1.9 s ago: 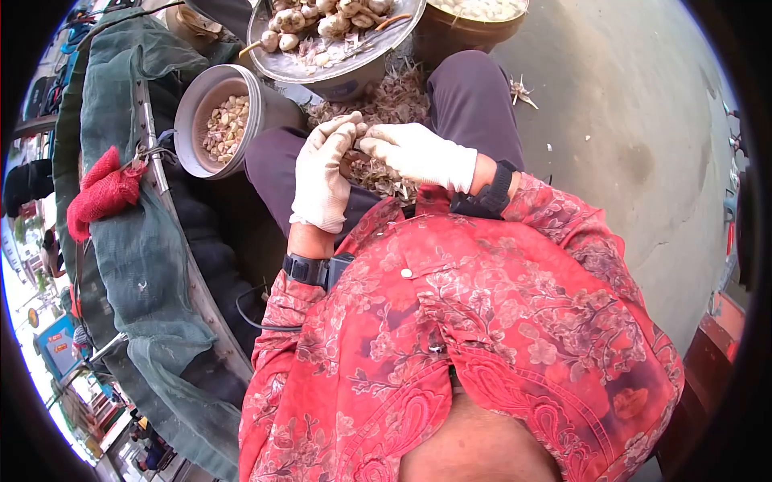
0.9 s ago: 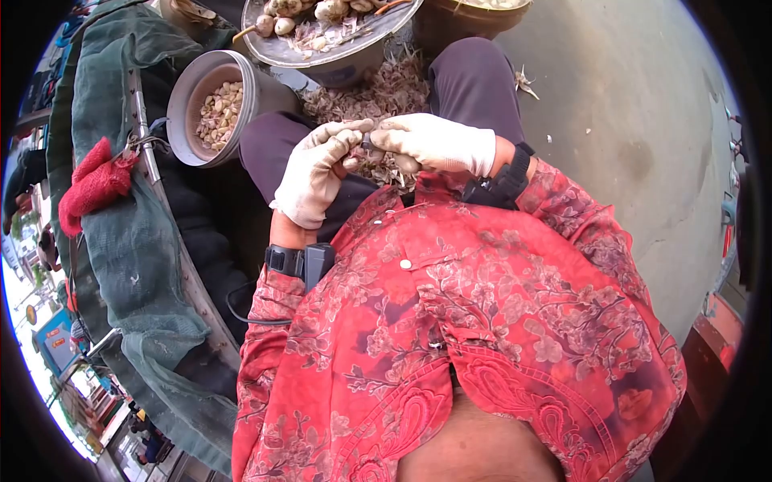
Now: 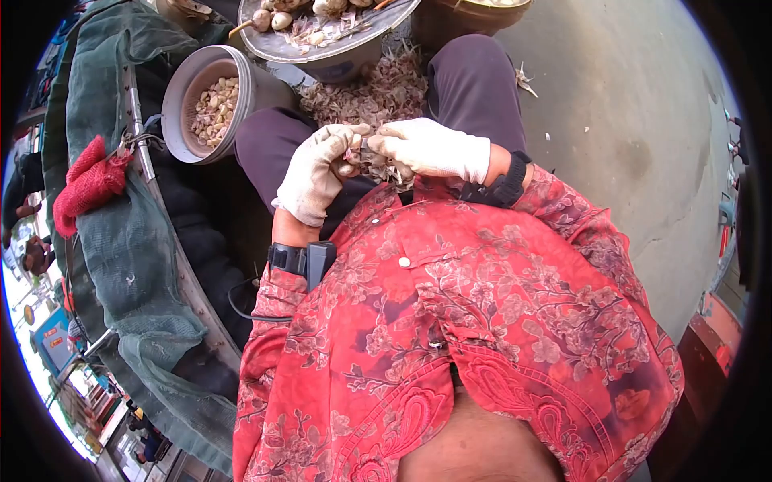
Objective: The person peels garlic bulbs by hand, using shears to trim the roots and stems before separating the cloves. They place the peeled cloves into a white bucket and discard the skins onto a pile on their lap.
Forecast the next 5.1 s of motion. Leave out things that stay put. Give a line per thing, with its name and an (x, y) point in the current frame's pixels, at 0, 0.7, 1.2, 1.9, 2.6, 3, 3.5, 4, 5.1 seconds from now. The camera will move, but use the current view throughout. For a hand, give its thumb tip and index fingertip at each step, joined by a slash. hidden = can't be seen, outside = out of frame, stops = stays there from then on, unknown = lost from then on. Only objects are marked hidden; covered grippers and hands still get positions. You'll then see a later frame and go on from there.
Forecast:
small dark knife: (363, 143) (362, 139) (356, 147) (358, 135) (367, 123) (359, 127) (365, 112) (372, 99) outside
single garlic clove: (356, 142) (355, 138) (350, 145) hidden hidden hidden (355, 131) (362, 115) outside
left hand: (343, 130)/(360, 128) (339, 129)/(362, 128) (340, 129)/(357, 127) (345, 128)/(354, 119) (343, 130)/(353, 130) (349, 133)/(352, 136) (331, 124)/(349, 135) (359, 127)/(355, 127) (356, 80)/(362, 74)
right hand: (372, 147)/(382, 159) (369, 144)/(371, 156) (362, 152)/(371, 167) (365, 137)/(376, 159) (359, 140)/(367, 142) (360, 148)/(362, 143) (362, 136)/(360, 132) (370, 122)/(360, 114) outside

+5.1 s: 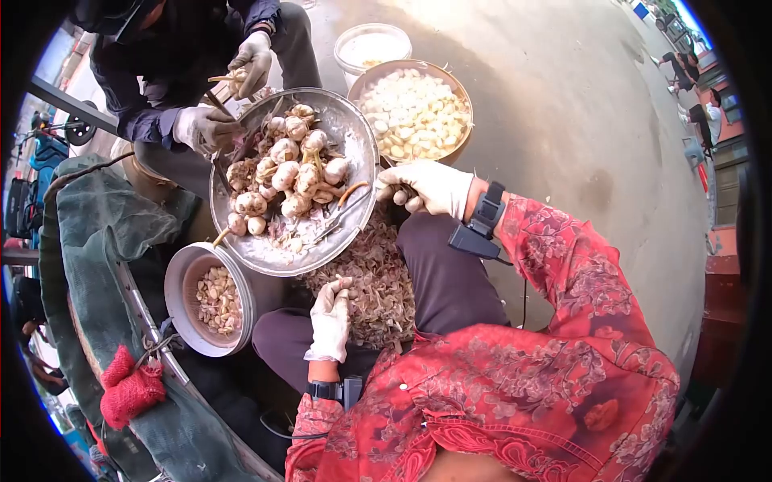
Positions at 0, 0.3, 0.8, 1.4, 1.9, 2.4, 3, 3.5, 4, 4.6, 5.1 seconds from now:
small dark knife: (388, 125) (392, 85) (335, 189) (343, 210) (344, 268) (341, 318) (355, 341) (359, 339) (355, 334) hidden hidden
pink-skinned garlic piece: hidden hidden (290, 227) (301, 254) (319, 296) (323, 325) (344, 335) (349, 338) (347, 336) stops
left hand: (343, 290)/(346, 281) (339, 278)/(341, 270) (298, 246)/(288, 230) (287, 252)/(293, 250) (301, 298)/(307, 275) (325, 332)/(319, 314) (330, 343)/(342, 326) (340, 343)/(341, 330) (335, 341)/(338, 334) (337, 336)/(346, 323) (337, 337)/(342, 318)
right hand: (384, 169)/(380, 178) (380, 73)/(370, 79) (329, 201)/(333, 213) (340, 222)/(343, 230) (339, 283)/(344, 287) (340, 331)/(350, 336) (363, 352)/(366, 359) (365, 346)/(373, 352) (364, 341)/(360, 345) (362, 342)/(355, 343) (369, 332)/(369, 333)

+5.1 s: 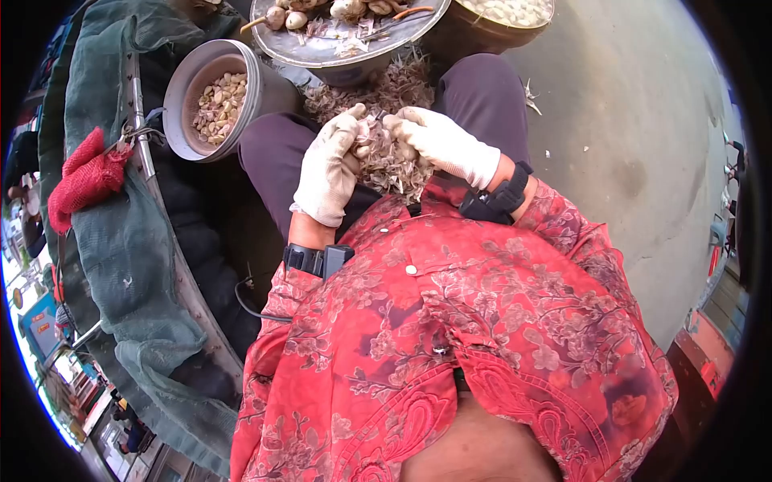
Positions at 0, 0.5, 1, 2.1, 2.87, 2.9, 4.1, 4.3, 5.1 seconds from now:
small dark knife: hidden (381, 120) hidden hidden outside outside outside outside hidden
pink-skinned garlic piece: (365, 125) (373, 142) (375, 137) (388, 101) hidden hidden hidden hidden hidden
garlic bulb with stem: (347, 8) (347, 8) (347, 8) (347, 8) (347, 8) (347, 8) (352, 15) (336, 24) (324, 99)
orange-handled shears: (396, 18) (396, 18) (396, 18) (396, 18) (396, 18) (396, 18) (410, 21) (403, 21) (376, 92)
left hand: (348, 122)/(360, 109) (378, 145)/(381, 153) (379, 145)/(382, 154) (348, 109)/(355, 116) (380, 127)/(368, 131) (381, 124)/(372, 127) (364, 22)/(339, 12) (352, 31)/(328, 15) (286, 75)/(330, 70)
right hand: (389, 126)/(387, 134) (371, 136)/(373, 131) (377, 126)/(382, 137) (395, 86)/(383, 98) outside outside (384, 37)/(384, 34) (381, 36)/(382, 36) (361, 75)/(356, 82)

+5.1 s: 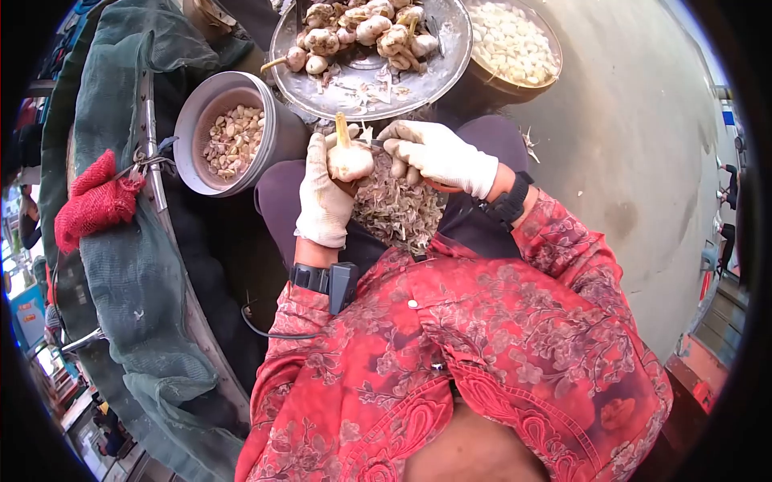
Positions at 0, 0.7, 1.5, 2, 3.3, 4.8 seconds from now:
garlic bulb with stem: (349, 160) (363, 203) (371, 214) (379, 216) (350, 180) (377, 237)
orange-handled shears: (398, 155) (404, 195) (409, 202) (411, 210) hidden hidden
left hand: (314, 134)/(356, 131) (337, 168)/(371, 173) (355, 176)/(394, 188) (363, 177)/(387, 185) (335, 157)/(366, 160) (391, 240)/(399, 203)
right hand: (388, 143)/(381, 146) (394, 201)/(389, 202) (393, 212)/(385, 216) (388, 217)/(384, 221) (377, 262)/(387, 249) (401, 236)/(396, 228)

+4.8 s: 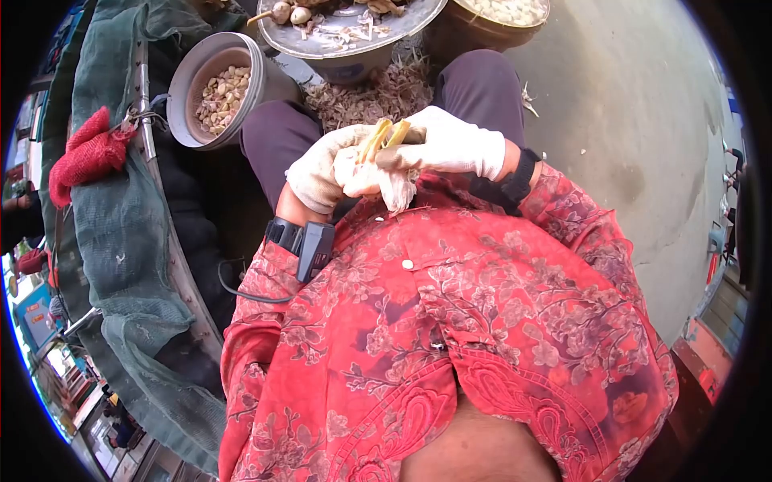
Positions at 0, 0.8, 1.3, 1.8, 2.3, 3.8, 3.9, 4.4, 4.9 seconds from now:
garlic bulb with stem: (358, 169) (354, 151) (362, 139) (347, 130) (330, 127) (361, 149) stops
left hand: (372, 169)/(384, 134) (347, 103)/(377, 125) (347, 108)/(384, 104) (329, 106)/(367, 105) (312, 106)/(348, 100) (354, 115)/(366, 119) stops
right hand: (382, 162)/(380, 160) (374, 155)/(378, 151) (369, 129)/(371, 141) (365, 180)/(372, 165) (383, 149)/(391, 146) (365, 134)/(356, 140) (361, 137)/(353, 147) (357, 143)/(352, 166) (360, 144)/(367, 166)

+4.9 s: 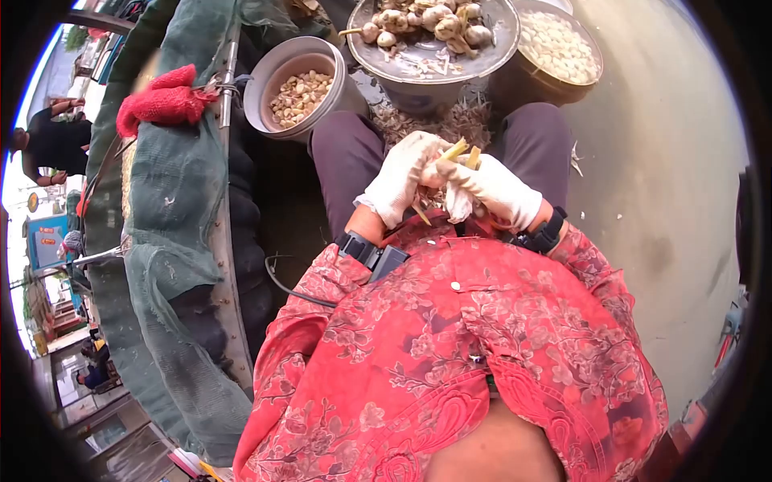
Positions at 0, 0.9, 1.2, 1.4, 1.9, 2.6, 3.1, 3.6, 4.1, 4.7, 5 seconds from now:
garlic bulb with stem: (434, 170) (430, 167) (413, 151) (408, 153) (408, 168) (423, 182) (427, 165) (418, 152) (418, 157) (426, 160) (428, 166)
orange-handled shears: hidden hidden (497, 191) hidden hidden hidden hidden hidden hidden (479, 216) (481, 216)
left hand: (435, 143)/(444, 148) (417, 142)/(439, 149) (408, 133)/(436, 138) (398, 131)/(430, 136) (401, 140)/(428, 146) (425, 163)/(440, 163) (420, 137)/(441, 144) (396, 123)/(435, 141) (399, 127)/(430, 135) (409, 142)/(422, 142) (423, 143)/(430, 143)
right hand: (442, 165)/(441, 186) (431, 170)/(439, 168) (426, 204)/(441, 198) (436, 203)/(444, 197) (440, 165)/(438, 169) (433, 179)/(437, 195) (439, 152)/(429, 169) (431, 195)/(441, 202) (436, 159)/(434, 172) (434, 158)/(430, 180) (435, 158)/(430, 184)

